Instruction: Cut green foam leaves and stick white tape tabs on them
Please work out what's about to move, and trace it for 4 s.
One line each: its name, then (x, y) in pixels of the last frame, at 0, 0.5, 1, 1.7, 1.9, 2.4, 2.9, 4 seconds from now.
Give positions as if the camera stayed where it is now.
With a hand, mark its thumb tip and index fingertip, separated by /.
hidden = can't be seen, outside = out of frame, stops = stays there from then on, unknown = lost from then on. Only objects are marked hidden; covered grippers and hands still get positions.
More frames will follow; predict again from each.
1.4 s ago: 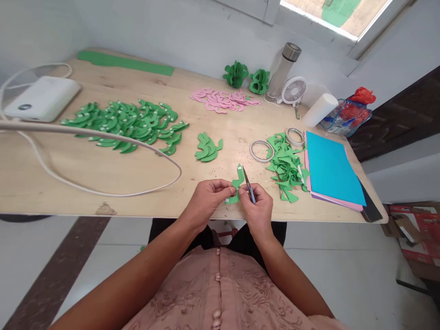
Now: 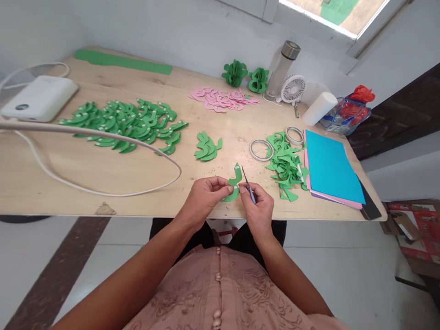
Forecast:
blue-handled thread snips: (249, 188) (249, 187) (253, 183) (246, 187) (246, 186) (243, 192) (240, 194) (245, 197)
green foam leaf cutout: (234, 183) (236, 184) (239, 189) (238, 182) (236, 185) (235, 185) (227, 195) (218, 179)
left hand: (238, 189)/(233, 188) (237, 186)/(233, 190) (237, 191)/(236, 188) (235, 191)/(238, 180) (235, 189)/(236, 180) (236, 190)/(238, 188) (235, 190)/(233, 189) (221, 182)/(224, 173)
right hand: (242, 188)/(238, 188) (242, 188)/(239, 193) (242, 184)/(242, 190) (236, 187)/(238, 193) (236, 187)/(237, 193) (234, 191)/(236, 198) (234, 194)/(235, 201) (242, 201)/(246, 199)

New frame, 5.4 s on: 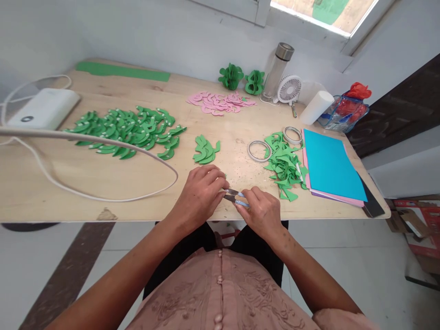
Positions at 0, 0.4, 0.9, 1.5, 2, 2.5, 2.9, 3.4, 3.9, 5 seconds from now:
blue-handled thread snips: (239, 199) (240, 195) (239, 195) (238, 194) (238, 194) (238, 196) (238, 196) (246, 197) (257, 187) (259, 189)
green foam leaf cutout: hidden (221, 180) (221, 180) (221, 180) (221, 180) (221, 180) (221, 180) (221, 180) (221, 180) (215, 188)
left hand: (224, 189)/(228, 192) (221, 190)/(223, 191) (227, 190)/(224, 194) (226, 190)/(224, 194) (226, 188)/(223, 192) (226, 187)/(221, 192) (227, 188)/(223, 193) (215, 180)/(213, 182) (224, 196)/(221, 199) (214, 197)/(215, 188)
right hand: (237, 202)/(242, 198) (238, 199)/(244, 195) (238, 196)/(242, 193) (234, 201)/(239, 189) (233, 200)/(238, 189) (233, 201)/(238, 191) (235, 203)/(239, 192) (246, 201)/(247, 194) (253, 189)/(258, 184) (238, 202)/(238, 204)

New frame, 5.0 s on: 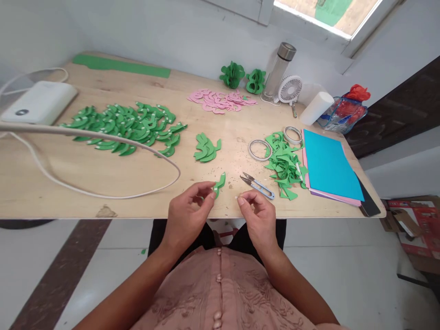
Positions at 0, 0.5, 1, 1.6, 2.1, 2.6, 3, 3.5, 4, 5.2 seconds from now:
green foam leaf cutout: (218, 186) (219, 183) (228, 192) (216, 202) (212, 205) (211, 213) (208, 223) (204, 227) (210, 219) (220, 193)
left hand: (217, 195)/(217, 186) (212, 184)/(216, 184) (220, 197)/(222, 193) (228, 192)/(225, 190) (223, 197)/(222, 198) (224, 206)/(223, 205) (218, 214)/(219, 216) (214, 221)/(215, 220) (219, 211)/(219, 213) (216, 199)/(217, 189)
right hand: (241, 200)/(240, 202) (249, 197)/(247, 197) (231, 190)/(249, 170) (236, 192)/(235, 184) (226, 195)/(222, 196) (225, 200)/(222, 203) (222, 210)/(218, 213) (222, 216)/(213, 219) (220, 208)/(221, 206) (230, 183)/(230, 185)

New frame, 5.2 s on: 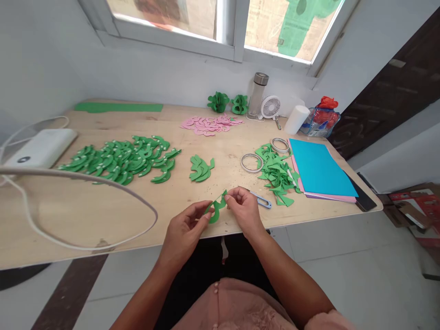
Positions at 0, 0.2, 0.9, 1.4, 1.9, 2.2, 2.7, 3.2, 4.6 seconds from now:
blue-handled thread snips: (259, 199) (259, 199) (251, 196) (251, 200) (251, 200) (251, 200) (251, 200) (253, 201) (273, 188)
green foam leaf cutout: (217, 207) (217, 201) (213, 196) (211, 197) (212, 196) (212, 195) stops
left hand: (213, 213)/(213, 204) (217, 208)/(215, 202) (209, 202)/(210, 194) (209, 203)/(210, 196) (208, 202)/(210, 197) (208, 202)/(209, 196) (207, 202)/(209, 197) (207, 202)/(208, 193) (257, 169)/(262, 166)
right hand: (225, 196)/(225, 198) (231, 196)/(228, 194) (252, 200)/(251, 194) (265, 194)/(262, 191) (264, 196)/(261, 195) (263, 193)/(262, 194) (265, 195)/(265, 199) (269, 209)/(266, 208) (276, 187)/(272, 189)

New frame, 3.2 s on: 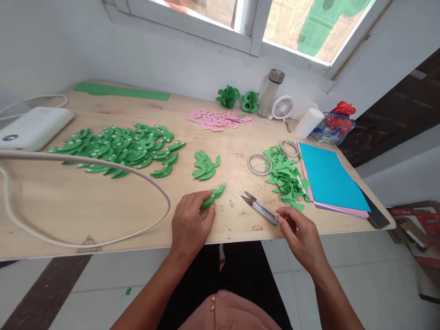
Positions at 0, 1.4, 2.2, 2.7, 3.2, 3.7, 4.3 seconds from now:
blue-handled thread snips: (261, 208) (283, 195) (279, 184) (276, 185) (275, 181) stops
green foam leaf cutout: (213, 196) (223, 195) stops
roll of white tape: (259, 165) (260, 162) (263, 170) (263, 173) (263, 174) (263, 174) (260, 176)
left hand: (211, 205)/(213, 195) (266, 172)/(271, 170) (259, 176)/(266, 166) (258, 179)/(266, 170) (259, 181)/(267, 171) (259, 181)/(266, 172) (263, 180)/(267, 173)
right hand: (280, 219)/(276, 217) (288, 195)/(282, 196) (287, 180)/(272, 183) (280, 178)/(270, 183) (280, 178)/(270, 184) (279, 179)/(268, 183) (276, 181)/(266, 183)

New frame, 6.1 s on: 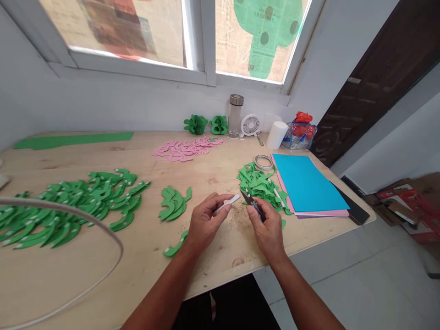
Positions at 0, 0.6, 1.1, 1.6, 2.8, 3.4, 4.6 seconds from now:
blue-handled thread snips: (254, 205) (269, 220) (258, 235) (220, 265) (222, 268) (246, 229) (242, 242)
roll of white tape: (230, 202) (250, 200) (238, 208) stops
left hand: (231, 207)/(235, 199) (250, 196)/(252, 194) (236, 226)/(242, 216) (199, 248)/(204, 248) (202, 260)/(205, 264) (192, 271)/(193, 270) (192, 284)/(196, 284)
right hand: (250, 208)/(248, 202) (263, 222)/(264, 210) (254, 237)/(253, 224) (224, 268)/(222, 250) (223, 271)/(223, 253) (245, 229)/(248, 220) (201, 278)/(199, 287)

